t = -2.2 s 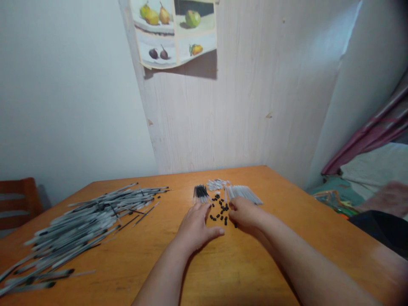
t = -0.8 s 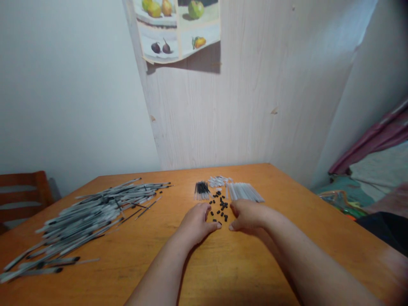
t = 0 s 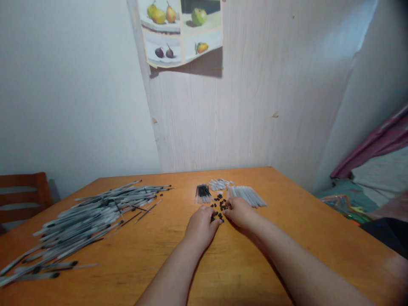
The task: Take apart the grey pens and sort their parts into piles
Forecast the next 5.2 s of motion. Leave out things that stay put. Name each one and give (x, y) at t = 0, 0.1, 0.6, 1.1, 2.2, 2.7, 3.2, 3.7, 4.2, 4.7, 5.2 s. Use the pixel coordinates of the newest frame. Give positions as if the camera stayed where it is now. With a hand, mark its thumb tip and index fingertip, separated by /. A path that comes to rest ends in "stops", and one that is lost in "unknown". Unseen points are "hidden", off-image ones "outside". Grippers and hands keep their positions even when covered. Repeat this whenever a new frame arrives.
left hand: (220, 222)/(216, 220) (219, 221)/(216, 220) (216, 223)/(216, 215) (212, 222)/(212, 219) (208, 218)/(212, 215) (207, 213)/(211, 212) (200, 208)/(200, 204) (180, 196)/(178, 195) (175, 197)/(173, 196) (185, 197)/(185, 199) (191, 198)/(192, 201)
right hand: (226, 212)/(227, 211) (225, 211)/(226, 211) (226, 215)/(228, 209) (223, 222)/(230, 217) (221, 215)/(228, 216) (221, 216)/(229, 217) (223, 218)/(229, 218) (229, 216)/(232, 218) (246, 194)/(247, 199) (245, 199)/(246, 201) (259, 197)/(258, 198)

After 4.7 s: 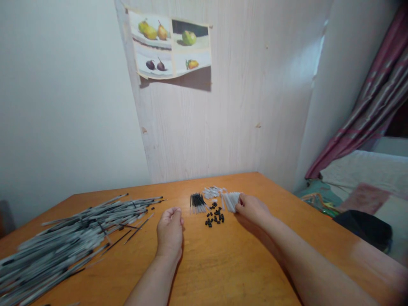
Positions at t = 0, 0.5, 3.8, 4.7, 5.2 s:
translucent grey pen barrel: hidden (250, 201) (214, 205) (200, 215) (200, 216)
left hand: (182, 209)/(181, 211) (189, 209)/(189, 212) (194, 209)/(195, 213) (201, 212)/(201, 214) (201, 212)/(199, 216)
right hand: (239, 205)/(240, 208) (252, 202)/(251, 204) (215, 208)/(218, 216) (200, 221)/(202, 230) (200, 223)/(201, 230)

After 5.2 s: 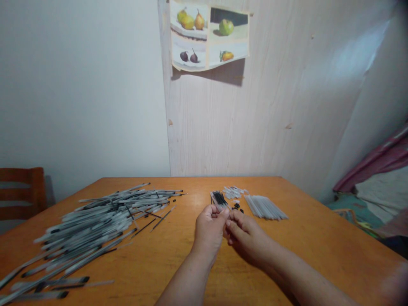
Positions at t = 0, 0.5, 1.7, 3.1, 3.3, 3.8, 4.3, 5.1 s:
translucent grey pen barrel: (226, 214) (226, 214) (211, 207) (204, 205) (204, 205) (205, 205) (205, 205) (209, 207)
thin black ink refill: hidden hidden hidden hidden hidden hidden (222, 201) (245, 192)
left hand: (228, 211)/(224, 214) (229, 211)/(224, 215) (214, 206)/(214, 210) (208, 203)/(210, 207) (207, 204)/(210, 207) (207, 204)/(210, 207) (207, 205)/(210, 207) (213, 205)/(214, 208)
right hand: (226, 222)/(226, 229) (225, 222)/(225, 229) (243, 202)/(245, 207) unknown

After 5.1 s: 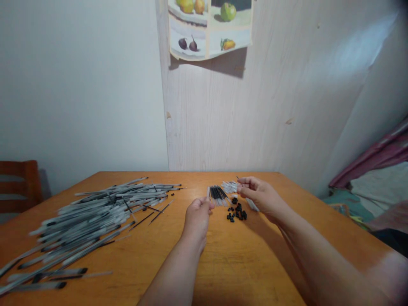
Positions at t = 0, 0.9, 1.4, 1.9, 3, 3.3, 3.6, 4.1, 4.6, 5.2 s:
translucent grey pen barrel: (207, 201) (221, 209) (221, 210) (223, 209) (218, 212) (218, 211) (218, 214) stops
thin black ink refill: (242, 186) (247, 184) (240, 191) (227, 204) (218, 212) (218, 212) (218, 214) stops
left hand: (210, 198)/(212, 202) (231, 208)/(231, 214) (231, 209)/(231, 213) (229, 208)/(230, 212) (224, 204)/(227, 205) (224, 204)/(226, 204) (225, 204)/(228, 205) (223, 203)/(225, 205) stops
right hand: (238, 187)/(237, 183) (260, 169)/(253, 172) (250, 174)/(246, 174) (235, 184)/(236, 189) (229, 194)/(220, 195) (232, 195)/(222, 189) (232, 197)/(221, 194) (244, 190)/(240, 191) (245, 216)/(246, 220) (246, 223)/(244, 223)

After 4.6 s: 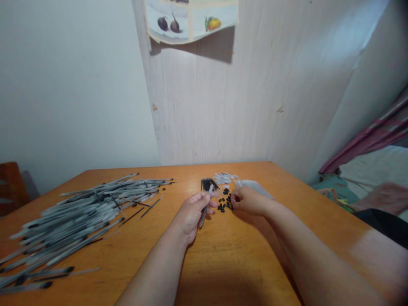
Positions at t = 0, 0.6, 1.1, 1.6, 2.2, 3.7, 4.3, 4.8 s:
translucent grey pen barrel: (206, 206) (206, 206) (206, 206) (209, 206) (209, 207) (216, 210) stops
thin black ink refill: (206, 207) (206, 206) (206, 207) (209, 207) (209, 208) (216, 210) stops
small black pen cap: hidden hidden (232, 203) (230, 188) (235, 189) (229, 192) stops
left hand: (211, 196)/(215, 197) (211, 196)/(214, 197) (212, 196)/(214, 197) (214, 197)/(218, 198) (216, 198)/(219, 198) (223, 204)/(226, 208) stops
right hand: (236, 206)/(237, 210) (237, 213)/(235, 213) (237, 213)/(239, 213) (231, 190)/(230, 190) (235, 188)/(236, 187) (233, 194)/(228, 191) stops

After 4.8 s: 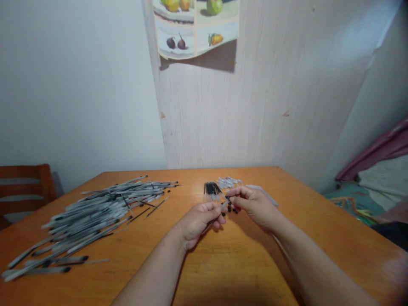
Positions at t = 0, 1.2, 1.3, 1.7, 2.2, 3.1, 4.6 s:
right hand: (230, 200)/(228, 197) (229, 200)/(232, 203) (229, 200)/(233, 205) (228, 197)/(235, 207) (228, 197)/(235, 207) (229, 196)/(235, 205) (232, 190)/(234, 204)

